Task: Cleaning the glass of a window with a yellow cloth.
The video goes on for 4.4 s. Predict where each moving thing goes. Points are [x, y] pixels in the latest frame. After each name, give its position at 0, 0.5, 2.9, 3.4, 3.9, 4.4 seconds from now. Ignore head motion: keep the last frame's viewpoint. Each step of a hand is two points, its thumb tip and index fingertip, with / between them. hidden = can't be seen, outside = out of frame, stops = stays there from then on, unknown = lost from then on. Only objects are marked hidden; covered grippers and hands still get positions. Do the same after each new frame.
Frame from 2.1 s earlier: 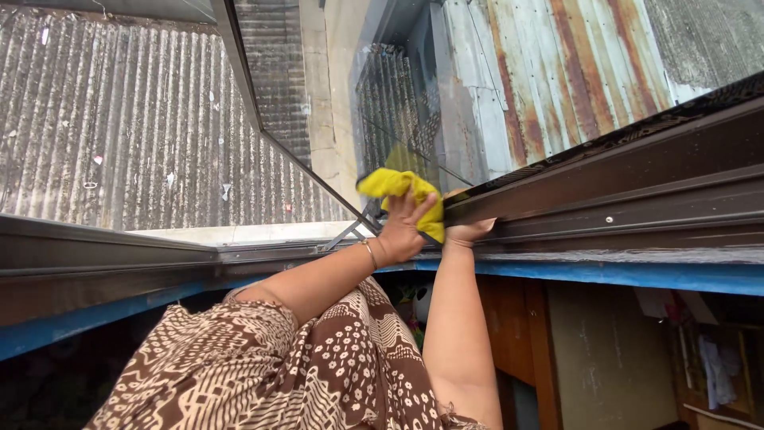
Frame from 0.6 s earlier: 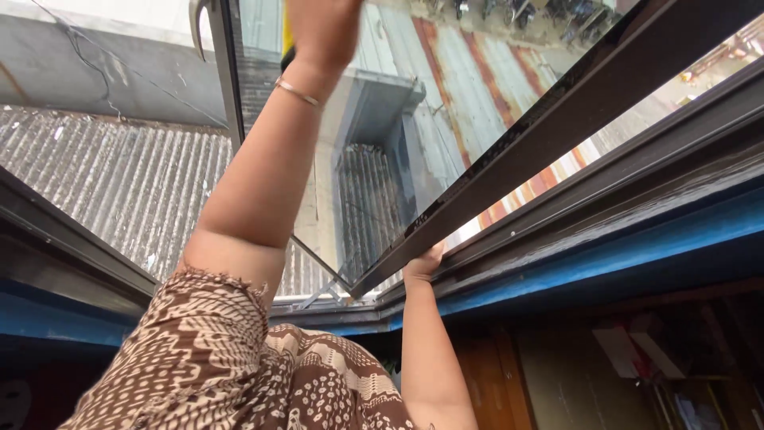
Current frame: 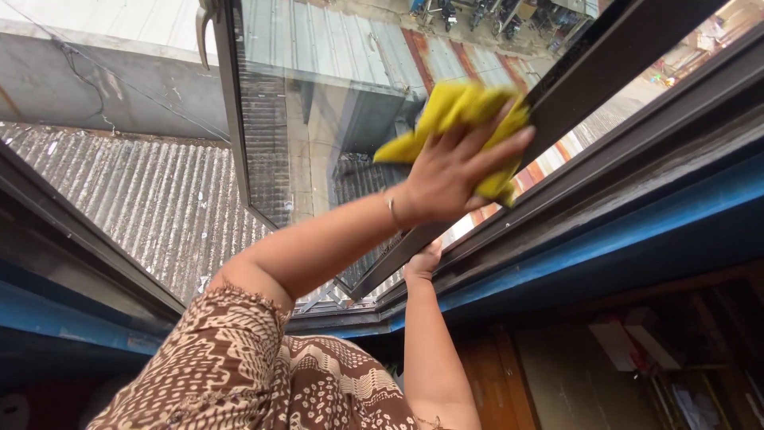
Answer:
yellow cleaning cloth: [463, 129] hidden hidden [445, 177] [363, 248] [321, 246]

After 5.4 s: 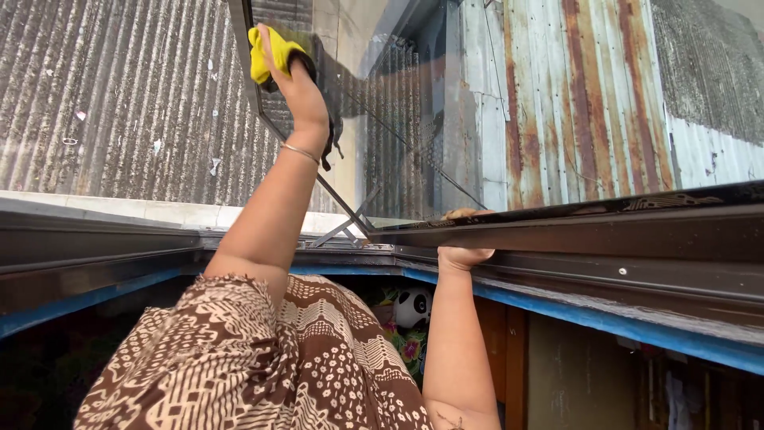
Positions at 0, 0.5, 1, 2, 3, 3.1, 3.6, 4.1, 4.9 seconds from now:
yellow cleaning cloth: [282, 62] [448, 142] outside outside outside outside [499, 155] outside outside
left hand: [305, 63]/[271, 27] [475, 179]/[499, 138] outside outside unknown
right hand: [499, 224]/[475, 219] [487, 218]/[480, 209] [496, 224]/[483, 217] [476, 212]/[471, 211] outside [733, 139]/outside [451, 171]/[489, 116] outside unknown

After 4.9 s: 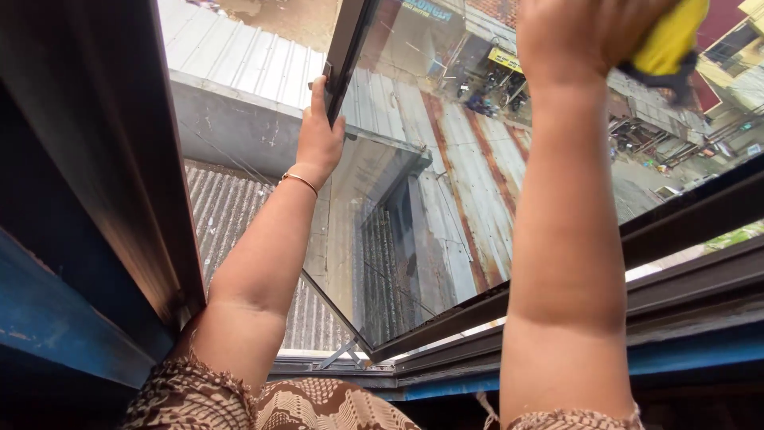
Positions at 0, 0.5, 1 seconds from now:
yellow cleaning cloth: [418, 134] [380, 140] outside

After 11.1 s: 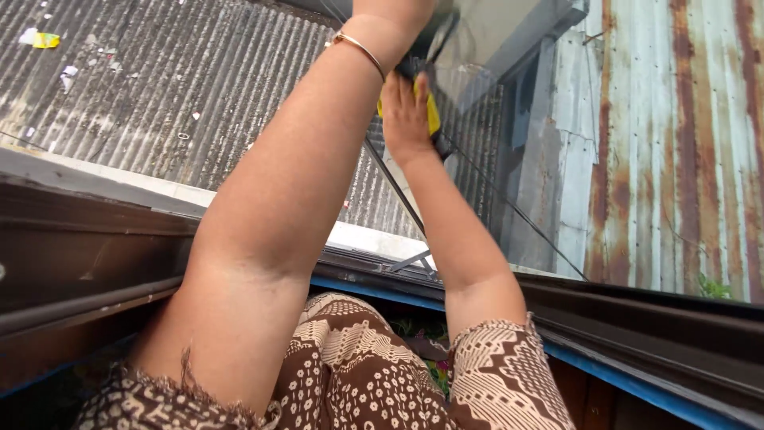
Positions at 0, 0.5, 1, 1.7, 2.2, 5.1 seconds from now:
yellow cleaning cloth: [415, 107] [439, 209] [674, 239] [530, 288] [435, 125] hidden
right hand: [393, 104]/[389, 74] [429, 228]/[426, 210] [594, 232]/[642, 206] [620, 299]/[612, 269] outside outside

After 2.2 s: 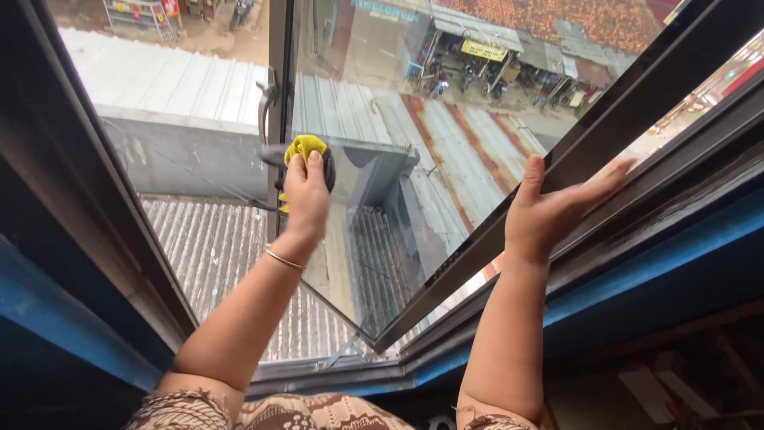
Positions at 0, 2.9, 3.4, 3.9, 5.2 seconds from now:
yellow cleaning cloth: [304, 161] outside outside hidden [425, 232]
left hand: [324, 152]/[332, 155] [630, 53]/outside [569, 2]/outside unknown
right hand: [538, 162]/[612, 163] [622, 144]/[622, 127] [631, 143]/[646, 143] [650, 136]/[641, 129] [660, 165]/[647, 160]

